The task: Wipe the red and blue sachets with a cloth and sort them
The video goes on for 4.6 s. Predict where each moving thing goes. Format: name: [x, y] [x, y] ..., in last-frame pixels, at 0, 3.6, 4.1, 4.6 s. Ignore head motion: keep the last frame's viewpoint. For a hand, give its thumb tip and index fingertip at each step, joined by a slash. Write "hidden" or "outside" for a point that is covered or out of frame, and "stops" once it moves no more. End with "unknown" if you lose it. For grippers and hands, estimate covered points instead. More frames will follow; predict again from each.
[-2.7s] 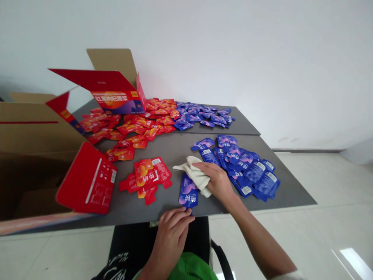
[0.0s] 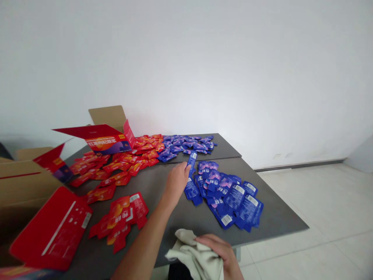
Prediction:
white cloth: [195, 255] hidden hidden [199, 263]
blue sachet: [192, 163] [192, 172] stops
blue sachet: hidden [164, 155] [163, 155] [178, 196]
left hand: [189, 166]/[188, 170] [178, 158]/[176, 154] [178, 157]/[175, 153] [170, 185]/[174, 189]

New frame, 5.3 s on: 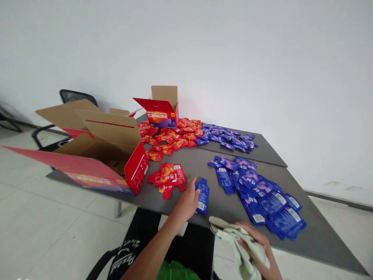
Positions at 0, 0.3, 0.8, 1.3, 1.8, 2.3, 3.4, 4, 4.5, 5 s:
white cloth: [239, 243] [241, 244] [239, 222] [204, 191] [202, 198] [201, 203] [200, 208] [201, 209] [214, 183] [237, 228]
left hand: [198, 190]/[196, 178] [201, 201]/[201, 184] [207, 230]/[213, 218] [206, 226]/[209, 216] [205, 224]/[209, 218] [203, 223]/[208, 218] [202, 223]/[206, 223] [202, 223]/[207, 221] [207, 216]/[209, 211] [214, 191]/[206, 178]
right hand: [236, 238]/[233, 227] [237, 237]/[234, 226] [239, 216]/[239, 205] [210, 192]/[202, 185] [209, 199]/[200, 191] [207, 205]/[200, 195] [207, 210]/[199, 196] [209, 211]/[201, 196] [218, 183]/[215, 172] [240, 226]/[241, 219]

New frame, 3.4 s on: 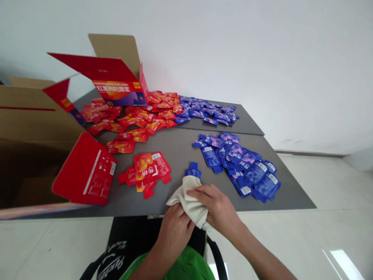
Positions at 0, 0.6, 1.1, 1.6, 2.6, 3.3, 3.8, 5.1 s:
white cloth: [191, 200] [192, 200] [203, 168] [229, 207] [228, 209] [227, 210] [233, 203] [199, 173]
blue sachet: [192, 180] [192, 179] [193, 185] [195, 185] [192, 189] [202, 166] [193, 185] [191, 185]
left hand: [195, 212]/[199, 210] [194, 213]/[199, 208] [199, 205]/[201, 199] [203, 174]/[192, 162] [198, 180]/[194, 165] [200, 174]/[204, 175] [193, 221]/[197, 208] [193, 212]/[198, 209]
right hand: [198, 199]/[188, 187] [200, 199]/[190, 187] [208, 168]/[203, 156] [233, 206]/[232, 197] [231, 208]/[229, 199] [231, 207]/[229, 198] [235, 199]/[234, 190] [203, 176]/[193, 166]

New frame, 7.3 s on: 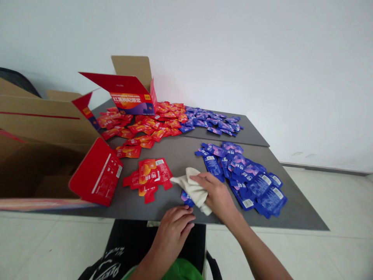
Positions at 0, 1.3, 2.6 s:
white cloth: [194, 188] [189, 201] [209, 187]
blue sachet: [188, 194] [192, 184] [191, 188]
left hand: [190, 220]/[196, 219] [190, 220]/[196, 217] [194, 208]/[195, 199]
right hand: [200, 189]/[189, 178] [198, 204]/[185, 193] [214, 185]/[210, 172]

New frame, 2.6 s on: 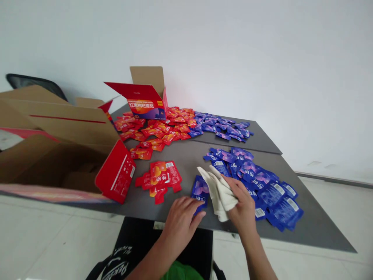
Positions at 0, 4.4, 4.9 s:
blue sachet: [200, 192] [222, 162] [222, 162]

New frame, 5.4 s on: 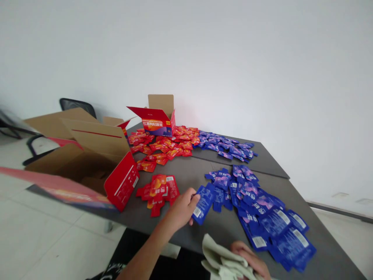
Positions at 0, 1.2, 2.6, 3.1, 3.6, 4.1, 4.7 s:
white cloth: [224, 261] [189, 218] [190, 225] [192, 220] [196, 213] [198, 206] [197, 205]
blue sachet: [202, 205] [188, 230] [189, 223] [188, 229] [189, 226] [189, 224] [190, 223]
left hand: [198, 195]/[198, 200] [183, 253]/[193, 248] [183, 252]/[189, 252] [183, 251]/[188, 253] [183, 251]/[189, 252] [183, 250]/[187, 254] [184, 250]/[187, 255]
right hand: [236, 278]/[228, 260] [197, 219]/[184, 210] [200, 228]/[186, 214] [202, 223]/[188, 209] [203, 214]/[192, 200] [204, 207]/[194, 195] [203, 207]/[194, 193]

